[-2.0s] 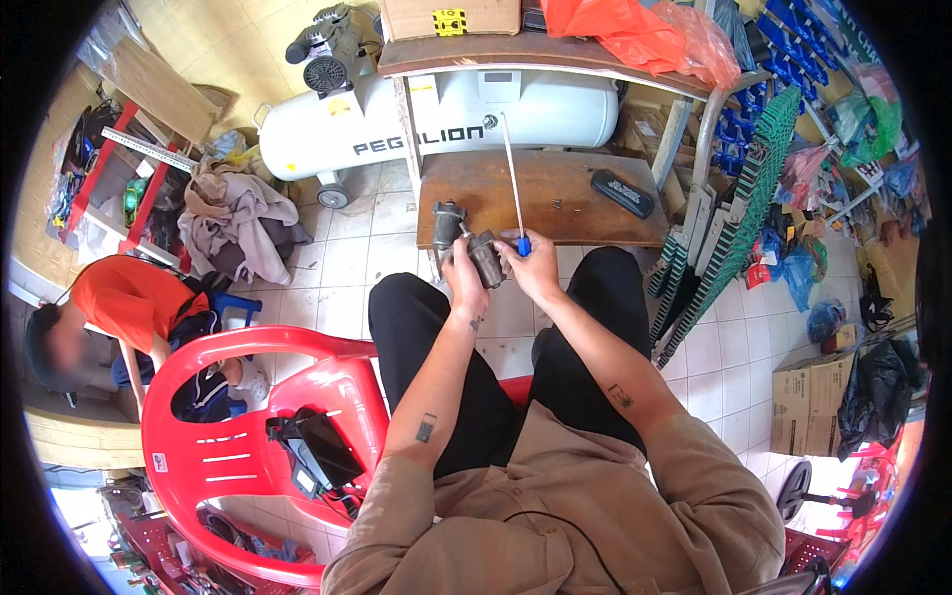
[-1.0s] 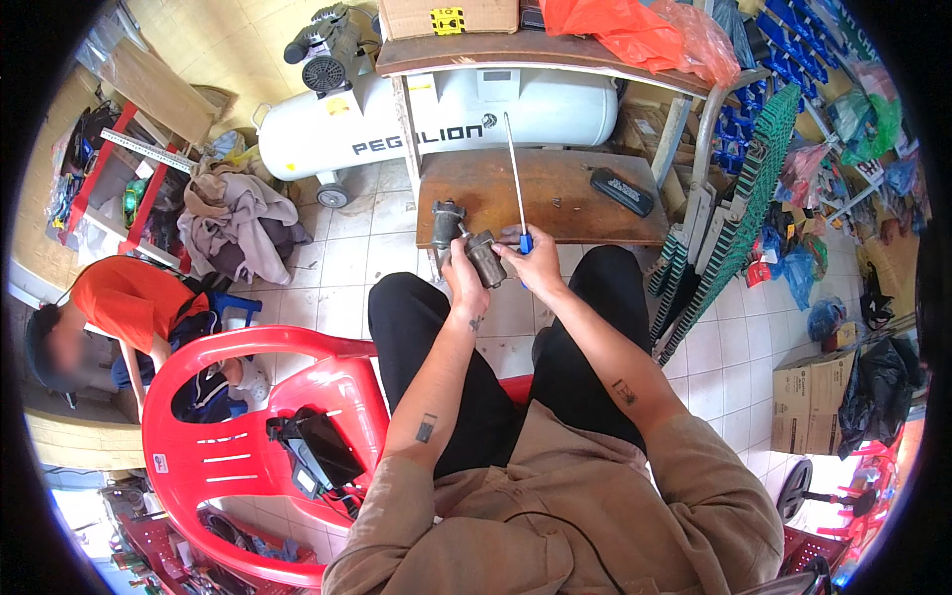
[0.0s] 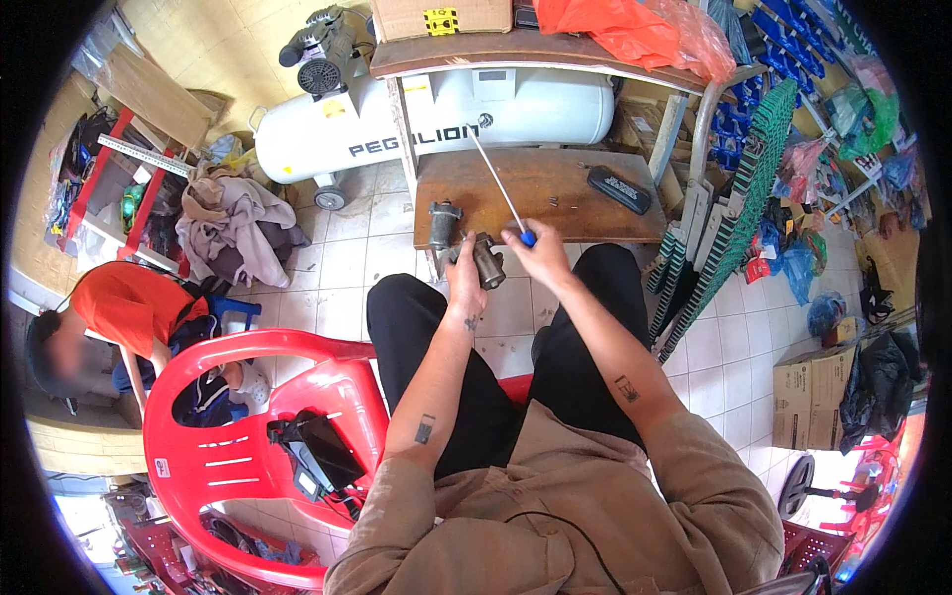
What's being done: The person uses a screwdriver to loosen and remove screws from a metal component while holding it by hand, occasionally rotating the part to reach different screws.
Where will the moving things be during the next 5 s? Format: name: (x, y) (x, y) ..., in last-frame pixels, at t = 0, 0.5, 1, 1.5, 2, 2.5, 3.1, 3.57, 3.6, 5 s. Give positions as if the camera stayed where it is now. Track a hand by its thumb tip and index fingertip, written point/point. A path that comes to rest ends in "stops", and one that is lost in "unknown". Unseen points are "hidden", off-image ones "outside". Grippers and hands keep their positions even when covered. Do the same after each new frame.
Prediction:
long blue-handled screwdriver: (513, 213) (550, 181) (551, 184) (537, 186) (507, 216) (533, 210) (532, 210) (522, 211) stops
right hand: (504, 237)/(512, 233) (555, 199)/(561, 197) (555, 203)/(563, 196) (525, 222)/(533, 221) (498, 250)/(510, 252) (504, 242)/(512, 238) stops

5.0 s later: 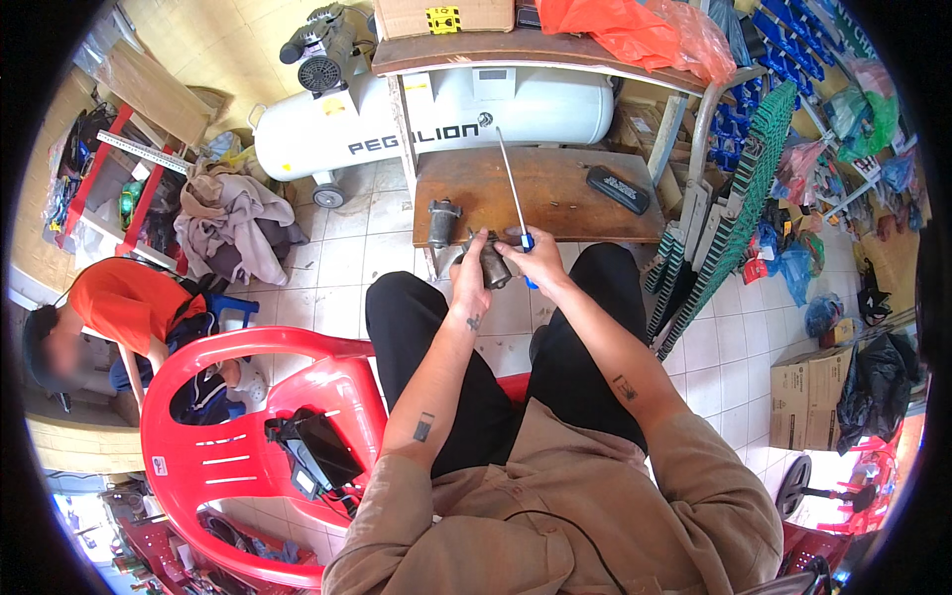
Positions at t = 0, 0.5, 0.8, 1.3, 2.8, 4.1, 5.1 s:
long blue-handled screwdriver: (519, 213) (521, 214) (521, 213) (527, 214) (538, 185) (522, 213) (530, 217)
left hand: (483, 230)/(486, 238) (485, 232)/(486, 238) (485, 233)/(484, 239) (483, 233)/(479, 238) (450, 225)/(480, 230) (459, 227)/(467, 227) (460, 229)/(466, 227)
right hand: (498, 246)/(506, 234) (497, 245)/(506, 233) (498, 247)/(506, 235) (499, 246)/(508, 235) (531, 213)/(537, 210) (492, 241)/(498, 234) (496, 242)/(500, 235)

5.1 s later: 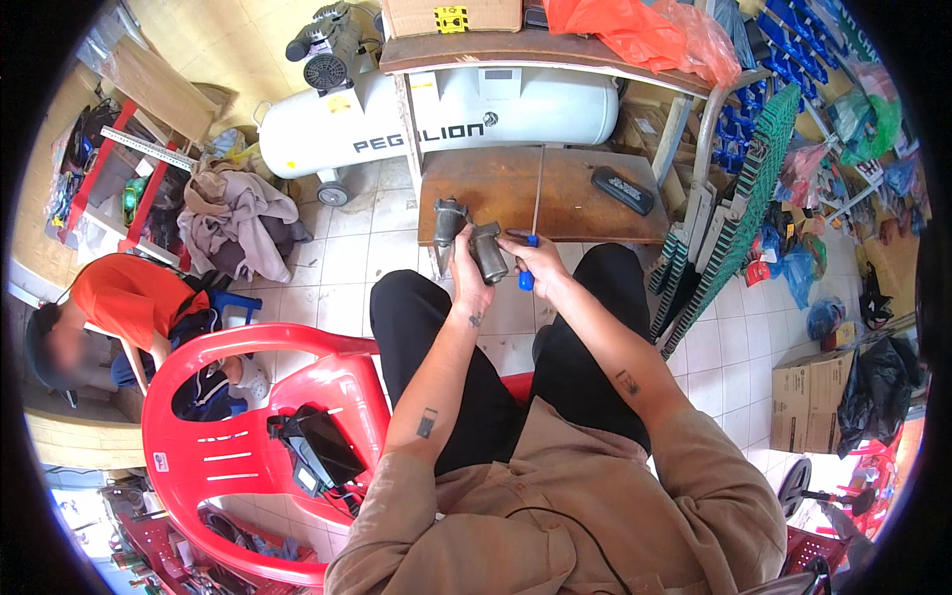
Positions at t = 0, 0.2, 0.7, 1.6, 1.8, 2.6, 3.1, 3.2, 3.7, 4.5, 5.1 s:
long blue-handled screwdriver: (535, 217) (531, 212) (528, 216) (531, 217) (534, 213) (523, 297) (524, 298) (524, 298) (526, 298) (534, 312) (539, 324)
right hand: (502, 241)/(505, 234) (497, 242)/(505, 234) (500, 240)/(504, 233) (502, 237)/(506, 234) (518, 225)/(518, 231) (541, 323)/(530, 294) (542, 322)/(531, 294) (542, 322)/(531, 293) (543, 324)/(533, 297) (537, 321)/(535, 316) (536, 323)/(528, 316)

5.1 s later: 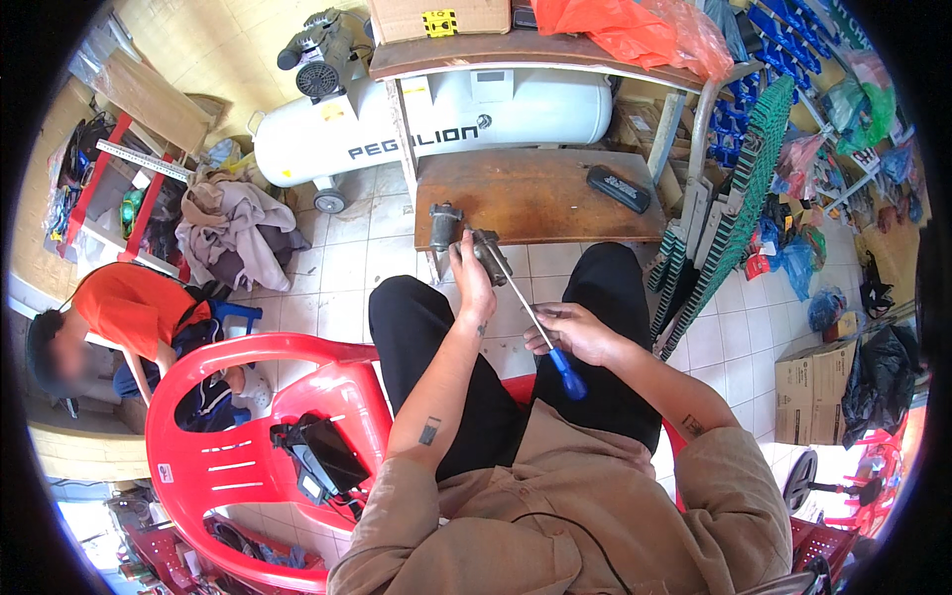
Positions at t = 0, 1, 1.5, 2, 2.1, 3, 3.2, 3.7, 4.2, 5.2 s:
long blue-handled screwdriver: (538, 326) (526, 341) (547, 324) (557, 314) (558, 312) (557, 300) (557, 298) stops
left hand: (466, 233)/(469, 232) (483, 246)/(487, 246) (469, 243)/(473, 242) (467, 246)/(471, 246) stops
right hand: (535, 325)/(527, 318) (519, 348)/(523, 343) (541, 312)/(534, 316) (550, 301)/(542, 306) (549, 304)/(542, 305) (557, 306)/(560, 279) (557, 311)/(559, 282) (563, 300)/(565, 289) stops

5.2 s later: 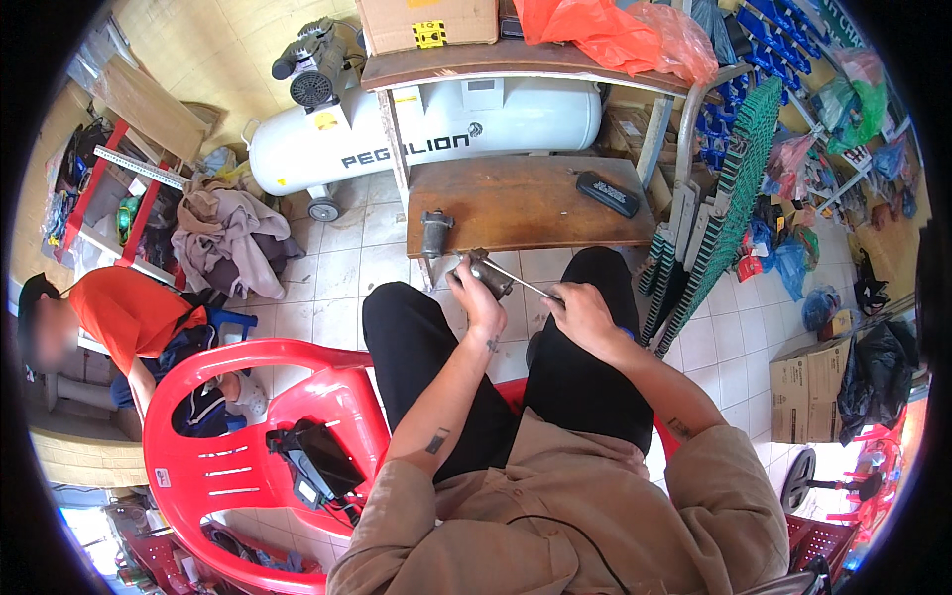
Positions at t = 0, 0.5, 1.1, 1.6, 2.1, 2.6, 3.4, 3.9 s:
long blue-handled screwdriver: (546, 296) (538, 295) (570, 324) (562, 291) (544, 286) stops
cylindrical metal starter motor: (488, 274) (489, 274) (480, 270) (457, 261) (465, 264) stops
left hand: (462, 259)/(466, 257) (463, 261)/(468, 258) (451, 259)/(467, 253) (430, 235)/(448, 232) (444, 237)/(454, 236) stops
right hand: (548, 301)/(553, 298) (538, 300)/(539, 299) (568, 321)/(575, 313) (569, 303)/(569, 293) (562, 301)/(544, 281) (562, 299)/(546, 278) (562, 300)/(545, 279) (560, 302)/(556, 287)

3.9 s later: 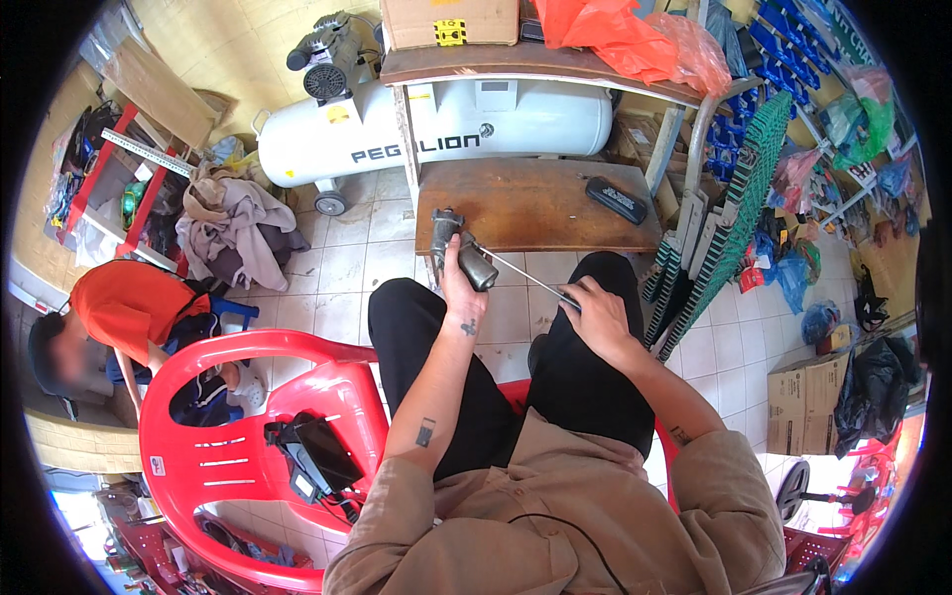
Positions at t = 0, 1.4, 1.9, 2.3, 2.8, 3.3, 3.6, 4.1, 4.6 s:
long blue-handled screwdriver: (553, 293) (556, 290) (556, 290) (555, 304) (550, 317) stops
left hand: (455, 237)/(459, 235) (453, 238)/(460, 234) (454, 237)/(460, 232) (455, 237)/(465, 234) (454, 235)/(467, 233) (456, 232)/(470, 233) (457, 232)/(470, 233) (461, 233)/(475, 235) (463, 233)/(478, 236)
right hand: (566, 304)/(562, 290) (566, 301)/(574, 291) (570, 304)/(570, 289) (561, 313)/(551, 302) (552, 322)/(547, 308) (549, 317)/(544, 312) stops

